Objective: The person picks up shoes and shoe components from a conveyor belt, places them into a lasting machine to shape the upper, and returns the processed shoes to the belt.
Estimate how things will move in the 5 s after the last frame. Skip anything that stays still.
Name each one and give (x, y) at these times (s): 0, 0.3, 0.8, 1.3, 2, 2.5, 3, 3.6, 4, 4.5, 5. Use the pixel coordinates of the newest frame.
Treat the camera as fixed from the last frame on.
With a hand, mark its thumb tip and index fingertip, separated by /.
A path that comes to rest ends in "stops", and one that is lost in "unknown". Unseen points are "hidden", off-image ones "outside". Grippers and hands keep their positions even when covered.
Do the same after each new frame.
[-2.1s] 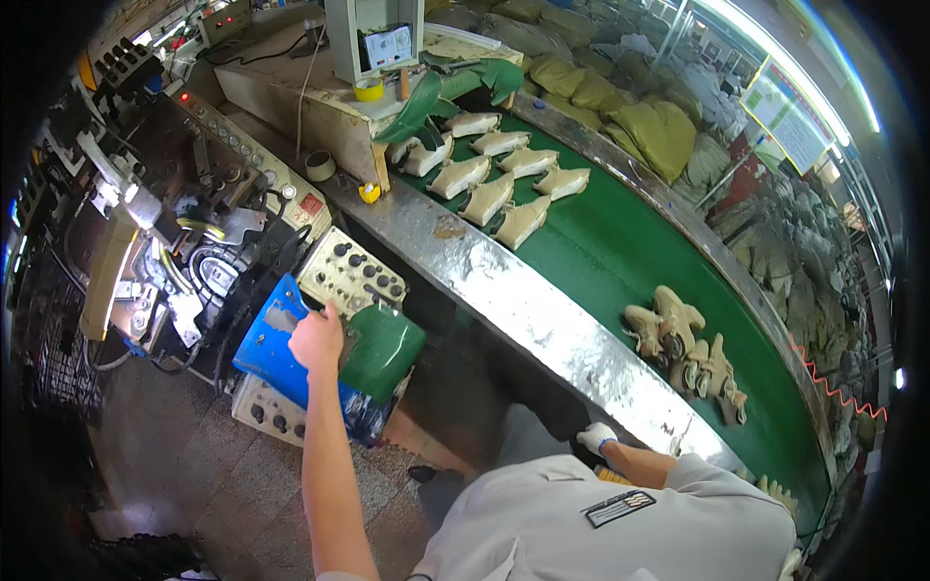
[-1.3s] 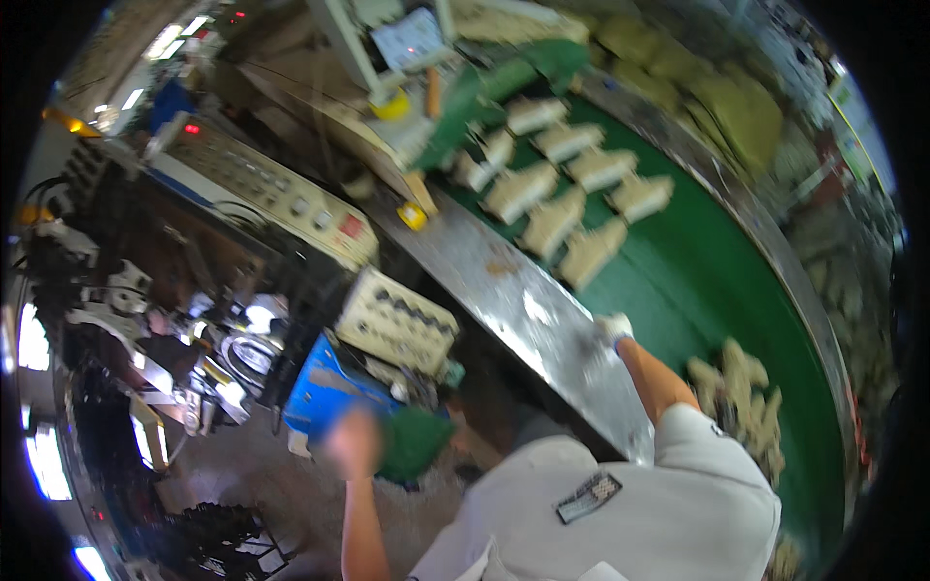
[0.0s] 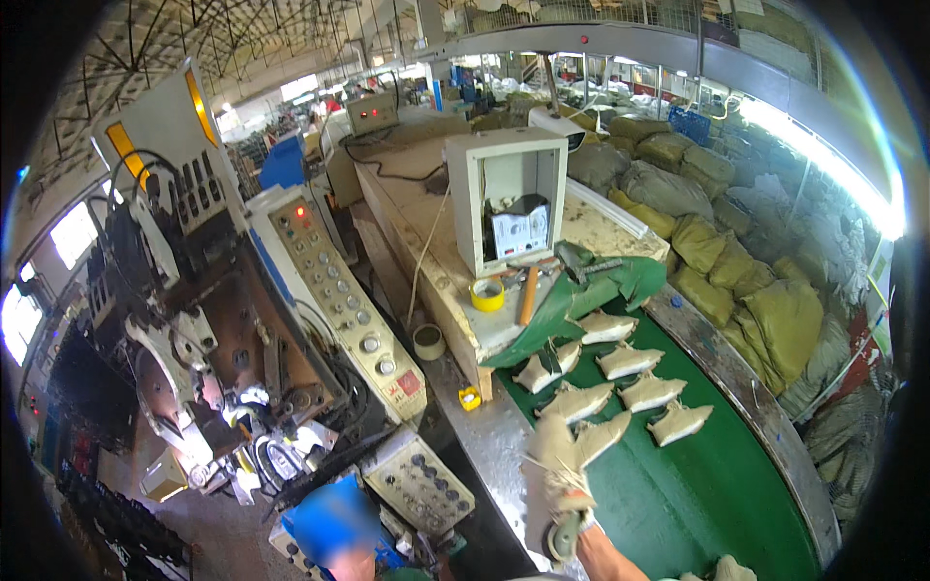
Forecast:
beige lace-up shoe on a last: (557, 484) (427, 499) (323, 510) (287, 495) (291, 498) (290, 497) (289, 509) (294, 509) (292, 496) (276, 500) hidden
beige lace-up shoe on a last: (600, 436) (600, 436) (600, 436) (600, 436) (600, 436) (600, 436) (600, 436) (598, 450) (534, 458) (344, 506) (285, 503)
left hand: (355, 540)/(345, 535) (356, 498)/(363, 489) (304, 505)/(302, 498) (282, 504)/(282, 495) (303, 509)/(310, 501) (304, 508)/(309, 498) (301, 515)/(285, 510) (290, 510)/(270, 513) (315, 522)/(282, 509) (313, 539)/(288, 528) (284, 501)/(282, 492)
right hand: (581, 473)/(554, 473) (459, 471)/(436, 483) (340, 487)/(339, 483) (307, 471)/(302, 473) (315, 476)/(314, 487) (318, 478)/(318, 490) (555, 484)/(552, 493) (593, 452)/(600, 454) (579, 456)/(543, 460) (392, 484)/(381, 486) (315, 480)/(312, 477)

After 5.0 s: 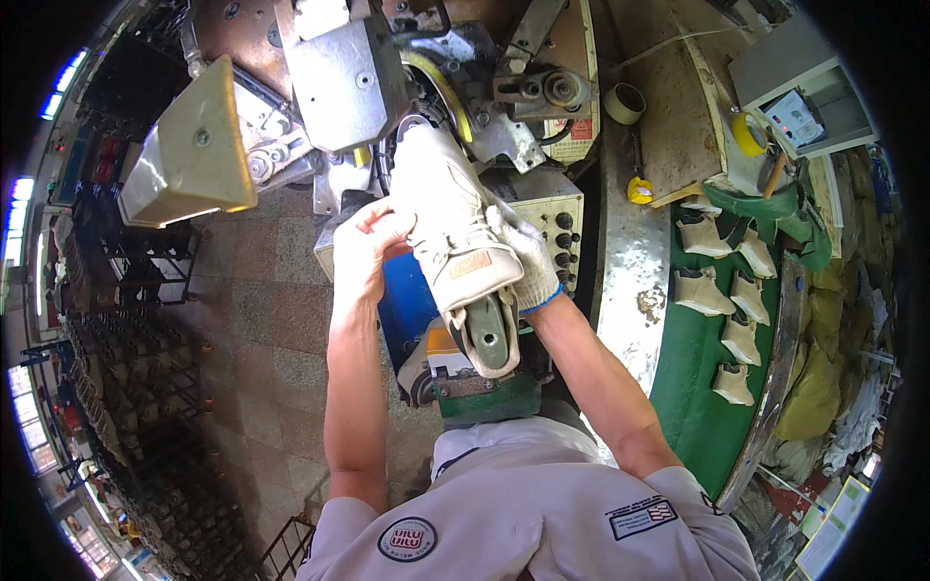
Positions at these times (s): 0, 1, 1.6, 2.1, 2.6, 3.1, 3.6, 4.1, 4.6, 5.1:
beige lace-up shoe on a last: hidden hidden (429, 379) (377, 374) (663, 354) (682, 441) stops
beige lace-up shoe on a last: (456, 247) (432, 214) (432, 244) stops
beige lace-up shoe on a last: (732, 385) (732, 385) (732, 385) (732, 385) (732, 385) (732, 385) (728, 396) (722, 348) (524, 289) (438, 224)
left hand: (405, 218)/(400, 198) (391, 214)/(426, 213) (444, 344)/(433, 326) (372, 375)/(366, 365) (390, 303)/(378, 289) (436, 241)/(414, 252) (391, 281)/(376, 291) (546, 256)/(537, 245) (459, 243)/(462, 229) (392, 216)/(370, 190)
right hand: (494, 209)/(472, 194) (469, 183)/(453, 195) (602, 290)/(587, 283) (606, 302)/(589, 287) (662, 312)/(653, 311) (698, 401)/(686, 412) (720, 390)/(718, 388) (702, 355)/(689, 335) (550, 256)/(529, 234) (476, 189)/(463, 174)

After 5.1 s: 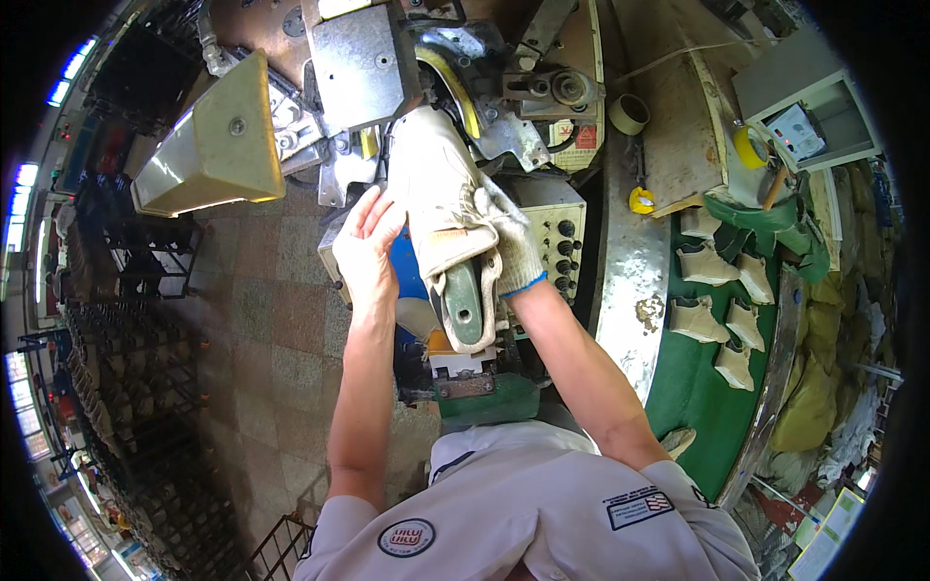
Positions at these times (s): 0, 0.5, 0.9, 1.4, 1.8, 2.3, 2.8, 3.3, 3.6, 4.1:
beige lace-up shoe on a last: (417, 320) (422, 321) (425, 323) (428, 324) (398, 350) (619, 336) (668, 445) stops
beige lace-up shoe on a last: (445, 225) (437, 219) (439, 220) (440, 249) (440, 249) (440, 249) (419, 246) (371, 247) (425, 313) (425, 313)
beige lace-up shoe on a last: (697, 321) (697, 321) (697, 321) (697, 321) (697, 321) (697, 321) (697, 321) (688, 332) (654, 335) (510, 296)
left hand: (398, 216)/(376, 190) (413, 228)/(440, 225) (410, 242)/(429, 241) (452, 329)/(453, 331) (417, 374)/(394, 350) (470, 331)/(447, 295) (421, 262)/(365, 235) (360, 317)/(346, 290) (465, 275)/(453, 262) (453, 247)/(457, 247)
right hand: (482, 193)/(470, 177) (477, 190)/(459, 193) (499, 207)/(487, 211) (601, 286)/(583, 277) (591, 302)/(578, 286) (656, 320)/(623, 309) (693, 384)/(698, 398) (692, 333)/(686, 325) (686, 323)/(665, 307) (540, 256)/(519, 247)

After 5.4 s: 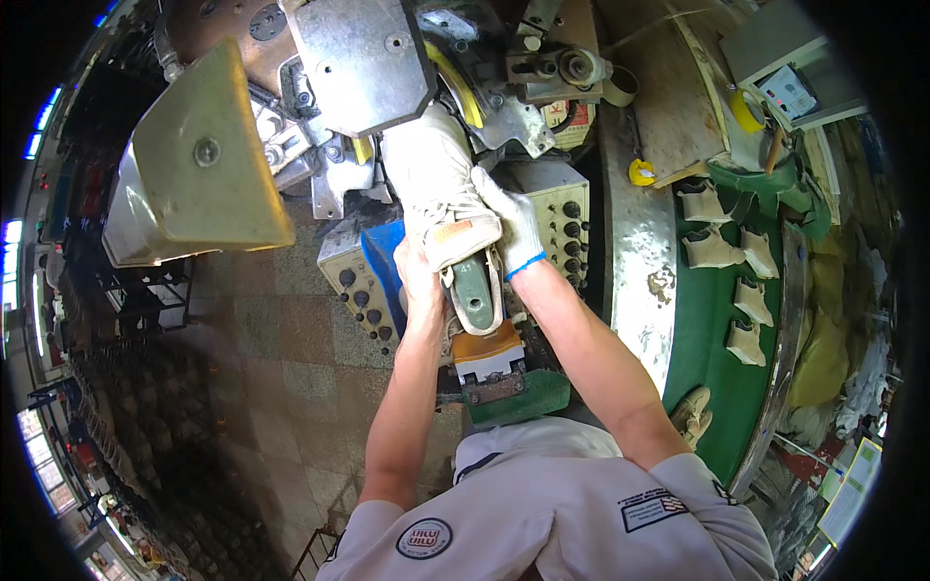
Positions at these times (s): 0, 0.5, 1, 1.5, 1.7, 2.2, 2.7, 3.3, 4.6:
beige lace-up shoe on a last: hidden (434, 319) (428, 337) (585, 343) (674, 322) (687, 404) stops
beige lace-up shoe on a last: (448, 218) (449, 245) (449, 245) (449, 245) (449, 245) (356, 252) (357, 280) hidden hidden
beige lace-up shoe on a last: (745, 343) (745, 343) (745, 343) (745, 343) (745, 343) (745, 343) (741, 354) (677, 297) (443, 221)
left hand: (418, 224)/(441, 221) (452, 344)/(423, 343) (445, 356)/(437, 351) (546, 423)/(516, 380) (432, 307)/(377, 280) (381, 263)/(365, 264) (336, 297)/(329, 304) (604, 237)/(591, 221) (425, 231)/(440, 217)
right hand: (476, 173)/(464, 183) (616, 286)/(599, 277) (613, 284)/(596, 273) (586, 337)/(570, 280) (679, 293)/(665, 286) (719, 355)/(713, 369) (737, 349)/(731, 351) (685, 289)/(654, 262) (477, 183)/(461, 183)

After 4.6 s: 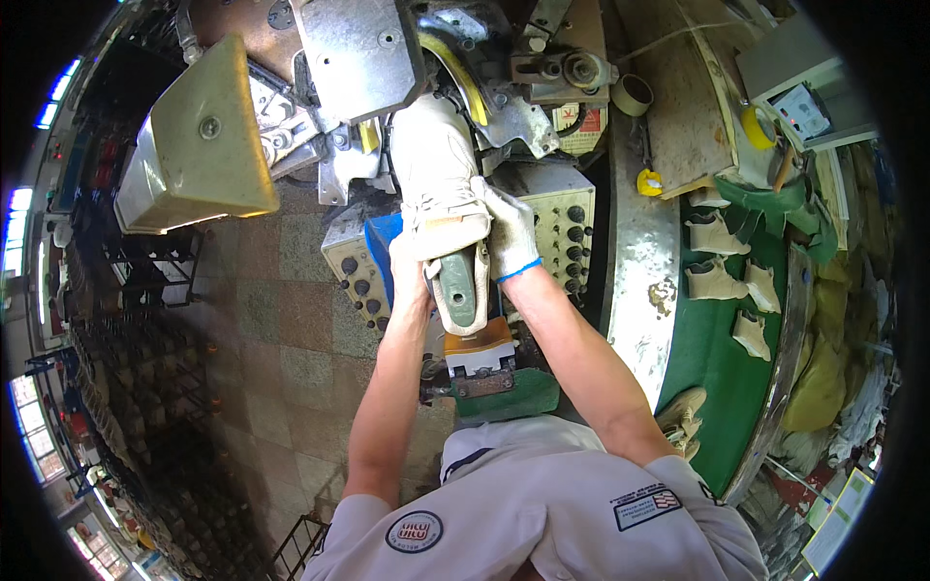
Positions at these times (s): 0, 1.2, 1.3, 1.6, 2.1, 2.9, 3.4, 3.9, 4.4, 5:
beige lace-up shoe on a last: hidden (408, 355) (402, 363) (472, 345) (694, 389) (689, 407) stops
beige lace-up shoe on a last: (443, 215) (444, 239) (444, 239) (438, 238) (427, 237) (446, 293) (446, 293) (446, 293) hidden hidden
beige lace-up shoe on a last: (715, 282) (715, 282) (715, 282) (715, 282) (715, 282) (697, 299) (551, 292) (466, 223) (443, 217) (448, 225)
left hand: (426, 224)/(443, 212) (410, 382)/(400, 356) (400, 392)/(389, 364) (484, 442)/(455, 389) (413, 257)/(367, 245) (367, 325)/(355, 327) (497, 245)/(493, 225) (402, 208)/(379, 180) (416, 214)/(437, 210) (413, 267)/(411, 265)
right hand: (480, 180)/(465, 180) (621, 298)/(603, 284) (621, 304)/(603, 289) (605, 380)/(574, 321) (708, 370)/(700, 377) (704, 316)/(690, 297) (583, 258)/(556, 243) (503, 186)/(483, 168) (481, 185)/(466, 180) (540, 217)/(529, 213)

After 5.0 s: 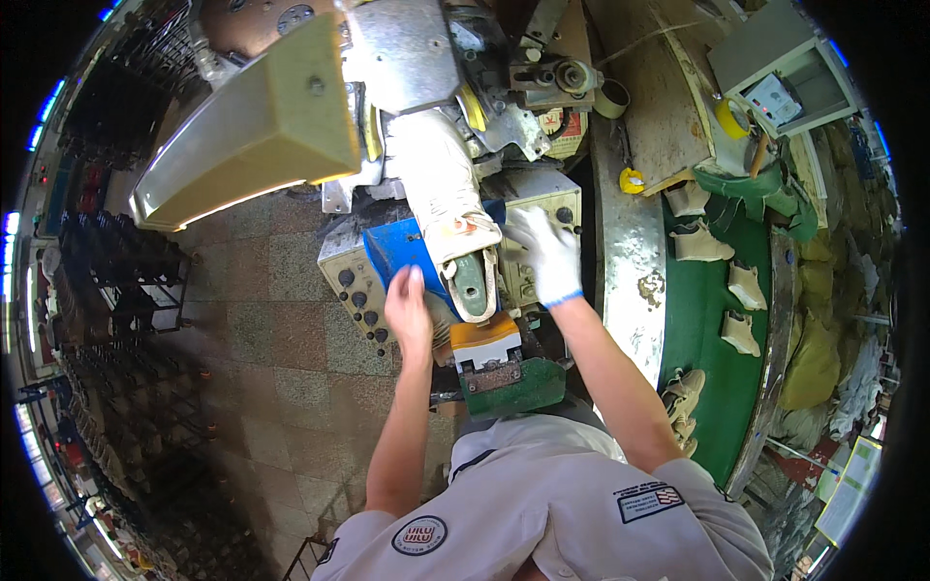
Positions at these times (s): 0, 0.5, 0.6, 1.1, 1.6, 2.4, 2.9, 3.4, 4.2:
beige lace-up shoe on a last: hidden (432, 317) (432, 321) (499, 349) (684, 347) (681, 378) stops
beige lace-up shoe on a last: (449, 218) (449, 218) (449, 218) (449, 218) (419, 244) (453, 299) (453, 299) (453, 299) hidden
beige lace-up shoe on a last: (740, 333) (740, 333) (740, 333) (740, 333) (740, 333) (735, 343) (680, 304) (521, 271) (443, 220)
left hand: (413, 274)/(410, 273) (453, 333)/(440, 334) (454, 340)/(438, 335) (512, 422)/(473, 362) (420, 250)/(372, 221) (363, 300)/(356, 312) (594, 237)/(582, 228) (452, 228)/(446, 215) (415, 222)/(432, 213)
right hand: (535, 216)/(523, 215) (612, 269)/(590, 257) (607, 273)/(588, 260) (594, 365)/(560, 290) (700, 332)/(686, 331) (732, 338)/(728, 341) (682, 295)/(663, 283) (548, 238)/(525, 219) (475, 187)/(459, 188)

